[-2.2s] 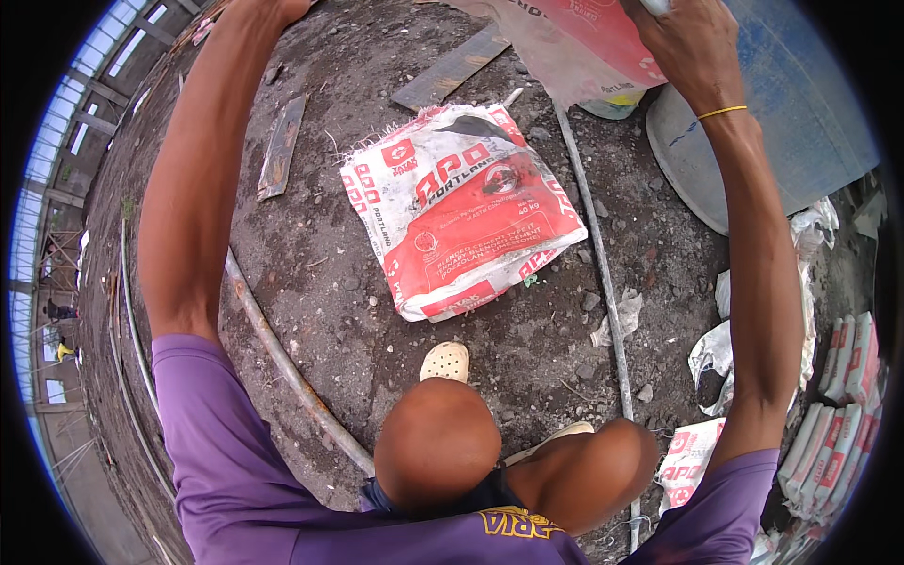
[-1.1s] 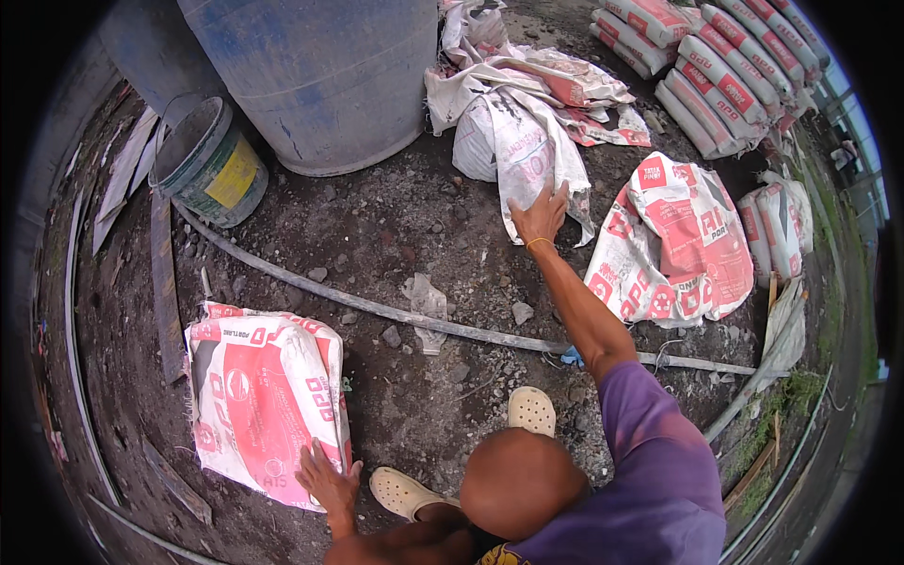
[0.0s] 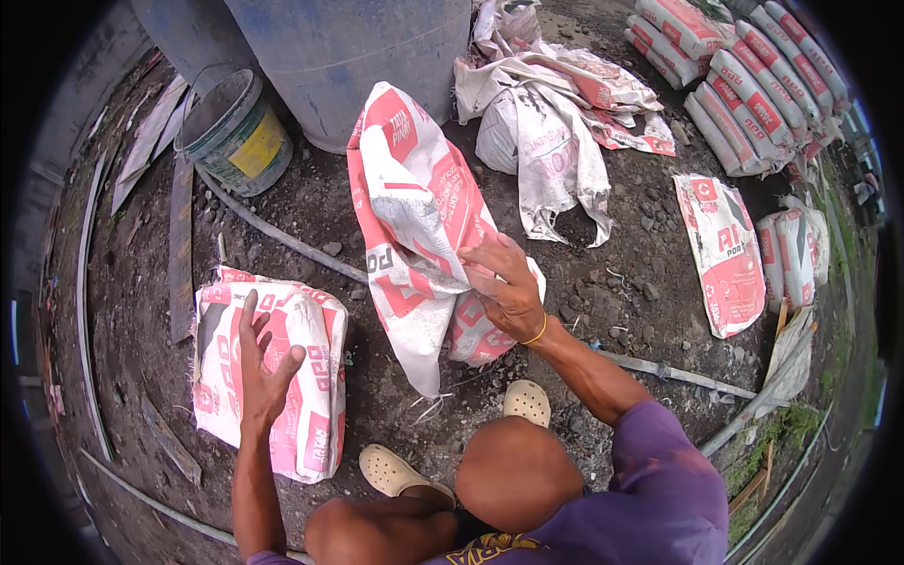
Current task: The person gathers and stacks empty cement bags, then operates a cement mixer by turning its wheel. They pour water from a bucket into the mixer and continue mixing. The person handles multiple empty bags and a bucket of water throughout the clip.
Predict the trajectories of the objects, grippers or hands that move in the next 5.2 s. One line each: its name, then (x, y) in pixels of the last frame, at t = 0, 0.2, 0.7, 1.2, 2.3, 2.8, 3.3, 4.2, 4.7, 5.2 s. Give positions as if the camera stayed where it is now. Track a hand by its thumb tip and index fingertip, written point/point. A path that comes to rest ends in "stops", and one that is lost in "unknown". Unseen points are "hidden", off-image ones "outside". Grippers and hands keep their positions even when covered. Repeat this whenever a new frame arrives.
empty red and white cement bag: (424, 233) (360, 310) (355, 256) (414, 105) (228, 158) (189, 383) (263, 364) (278, 356) stops
empty red and white cement bag: (722, 254) (722, 254) (722, 254) (722, 254) (722, 254) (722, 254) (722, 254) (735, 231) (603, 178) (245, 196)
left hand: (298, 352)/(246, 295) (277, 283)/(242, 246) (296, 185)/(284, 170) (290, 228)/(234, 134) (70, 242)/(61, 208) (233, 501)/(213, 484) (352, 445)/(308, 406) (294, 316)/(276, 278) (551, 234)/(545, 231) (122, 280)/(144, 262)
right hand: (484, 286)/(469, 272) (436, 302)/(417, 295) (373, 280)/(378, 220) outside outside (253, 306)/(215, 321) (371, 341)/(325, 334) (681, 274)/(682, 274) (637, 266)/(636, 266) (372, 158)/(374, 145)

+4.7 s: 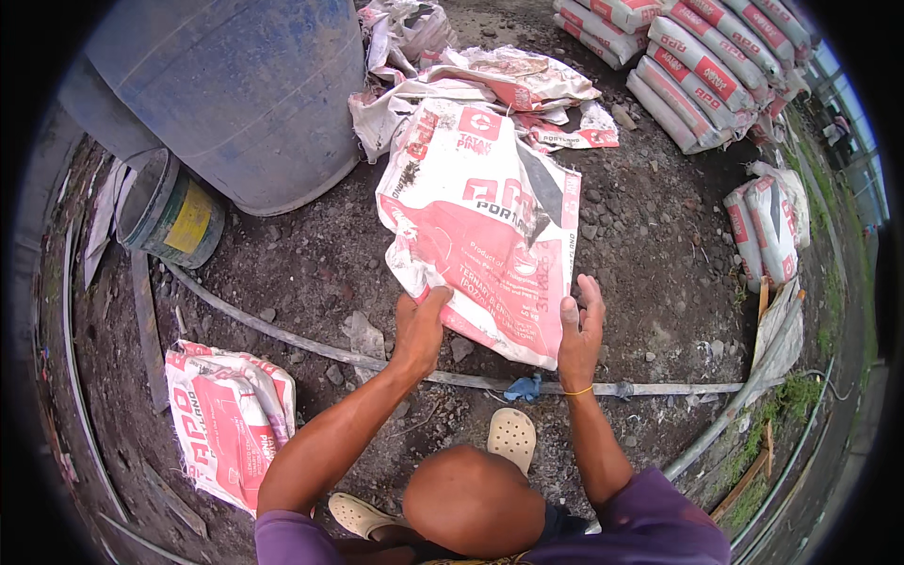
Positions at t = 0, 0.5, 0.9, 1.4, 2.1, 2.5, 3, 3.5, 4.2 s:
empty red and white cement bag: (483, 226) (157, 316) (155, 443) (231, 452) (225, 427) stops
dirty red and white cement bag: hidden hidden hidden hidden (476, 70) (476, 70) (481, 67) outside outside
left hand: (448, 290)/(449, 282) (91, 400)/(102, 381) (198, 535)/(201, 524) (283, 545)/(291, 551) (280, 513)/(257, 491) (207, 462)/(202, 438) (506, 195)/(453, 211) (429, 47)/(368, 5) outside
right hand: (560, 305)/(567, 296) (215, 290)/(229, 259) (170, 401)/(166, 360) (248, 402)/(223, 387) (531, 359)/(551, 329) (644, 259)/(660, 253) (505, 117)/(515, 109) (586, 1)/outside unknown

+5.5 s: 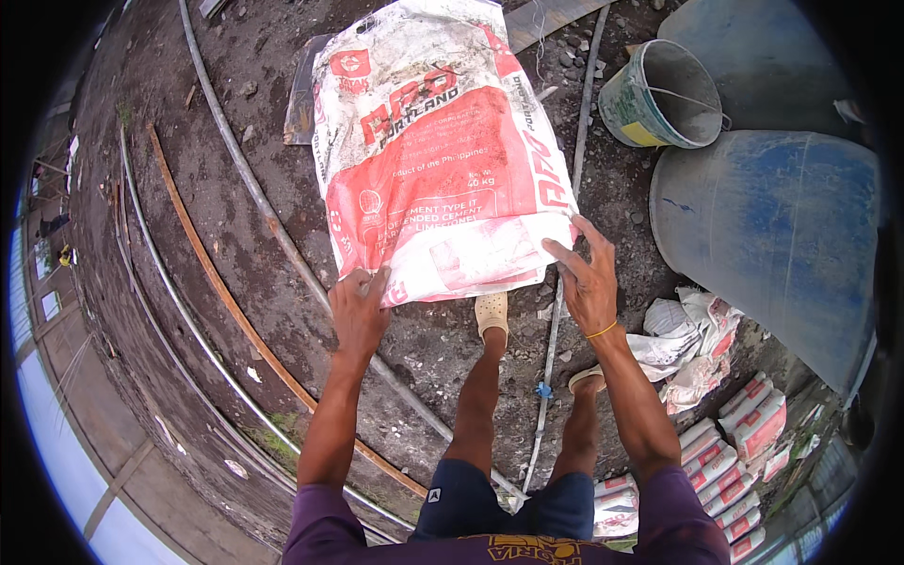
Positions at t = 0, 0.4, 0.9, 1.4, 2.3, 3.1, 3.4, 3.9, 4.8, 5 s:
dirty red and white cement bag: (438, 155) (477, 204) stops
stained white cement bag: (728, 377) (728, 377) (728, 377) (715, 399) (673, 425) (671, 403) (675, 421) (666, 402) (511, 114) (462, 146)
left hand: (380, 300)/(386, 272) (443, 330)/(443, 319) (605, 356)/(608, 341) (690, 389)/(680, 364) (637, 455)/(647, 444) (651, 455)/(672, 434) (642, 452)/(682, 429) (643, 432)/(680, 414) (414, 206)/(442, 109) (401, 243)/(414, 201)
right hand: (562, 265)/(549, 247) (535, 320)/(538, 293) (650, 378)/(669, 387) (683, 387)/(688, 382) (676, 395)/(673, 390) (676, 455)/(704, 428) (685, 473)/(699, 460) (681, 459)/(694, 451) (686, 238)/(666, 176) (567, 227)/(528, 191)

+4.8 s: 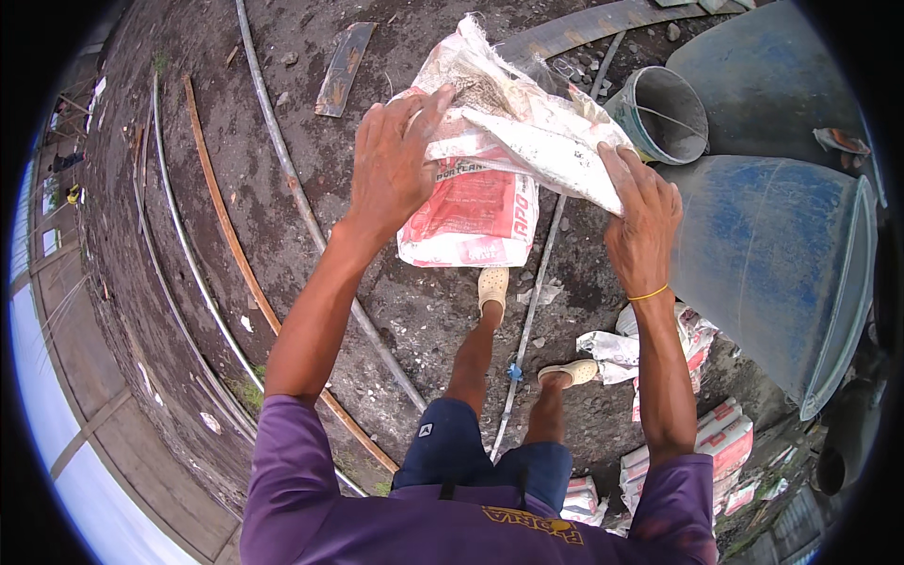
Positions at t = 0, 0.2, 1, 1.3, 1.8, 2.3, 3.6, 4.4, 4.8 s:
stained white cement bag: (508, 113) (469, 136) (460, 180) (438, 157) (438, 157) (438, 157) (438, 157) hidden hidden
white cement bag with faded print: (675, 327) (675, 327) (675, 327) (675, 327) (671, 332) (682, 384) (535, 209) (470, 185) (465, 191)
left hand: (421, 161)/(447, 98) (406, 202)/(421, 169) (462, 264)/(461, 230) (589, 338)/(599, 315) (638, 409)/(647, 393) (675, 395)/(667, 371) (370, 219)/(352, 193) (458, 265)/(453, 240) (594, 265)/(611, 231)
right hand: (625, 211)/(602, 158) (543, 209)/(514, 174) (547, 321)/(570, 303) (620, 376)/(624, 381) (663, 353)/(663, 354) (659, 419)/(666, 415) (650, 258)/(662, 203) (507, 256)/(523, 246) (583, 360)/(593, 361)

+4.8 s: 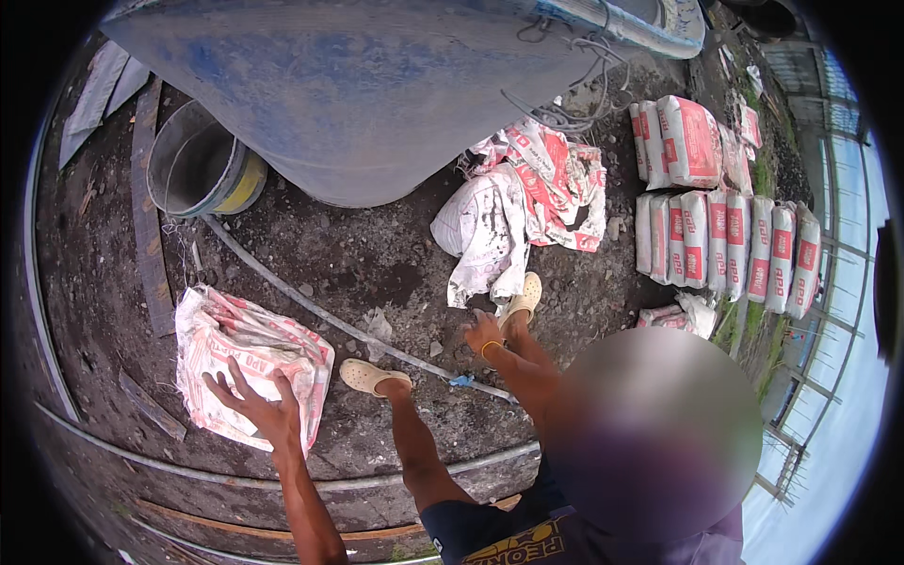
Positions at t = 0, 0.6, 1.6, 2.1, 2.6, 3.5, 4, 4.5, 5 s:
frayed red and white cement bag: hidden (477, 110) (605, 234) (459, 366) (231, 408) (508, 368) (512, 320) (462, 321) (116, 414)
right hand: (462, 328)/(475, 309) (498, 144)/(507, 140) (650, 245)/(621, 241) (578, 392)/(559, 358) (353, 436)/(338, 384) (577, 395)/(557, 391) (621, 307)/(615, 287) (577, 292)/(559, 286) (89, 456)/(71, 472)

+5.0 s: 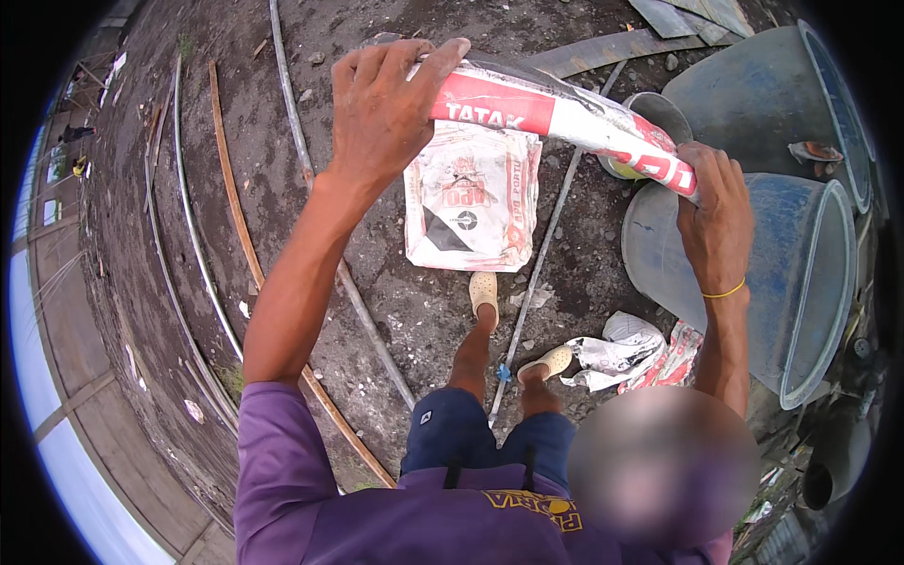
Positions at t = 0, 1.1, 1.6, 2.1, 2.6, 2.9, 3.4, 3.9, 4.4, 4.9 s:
frayed red and white cement bag: (558, 113) (483, 193) (474, 195) stops
torn red and white cement bag: (675, 359) (675, 359) (675, 359) (671, 365) (672, 366) (678, 376) (708, 422) (629, 453) (561, 455) (613, 431)
left hand: (426, 104)/(462, 56) (472, 271)/(478, 227) (616, 416)/(634, 397) (634, 418)/(634, 403) (653, 425)/(653, 412) (631, 420)/(629, 404) (684, 427)/(680, 413) (599, 450)/(593, 435) (533, 418)/(526, 404) (517, 406)/(493, 384)
right hand: (689, 196)/(682, 158) (541, 342)/(559, 322) (632, 411)/(628, 413) (633, 389)/(625, 389) (634, 396)/(624, 403) (643, 392)/(640, 394) (697, 438)/(695, 426) (660, 406)/(653, 399) (566, 437)/(578, 413) (647, 435)/(651, 429)

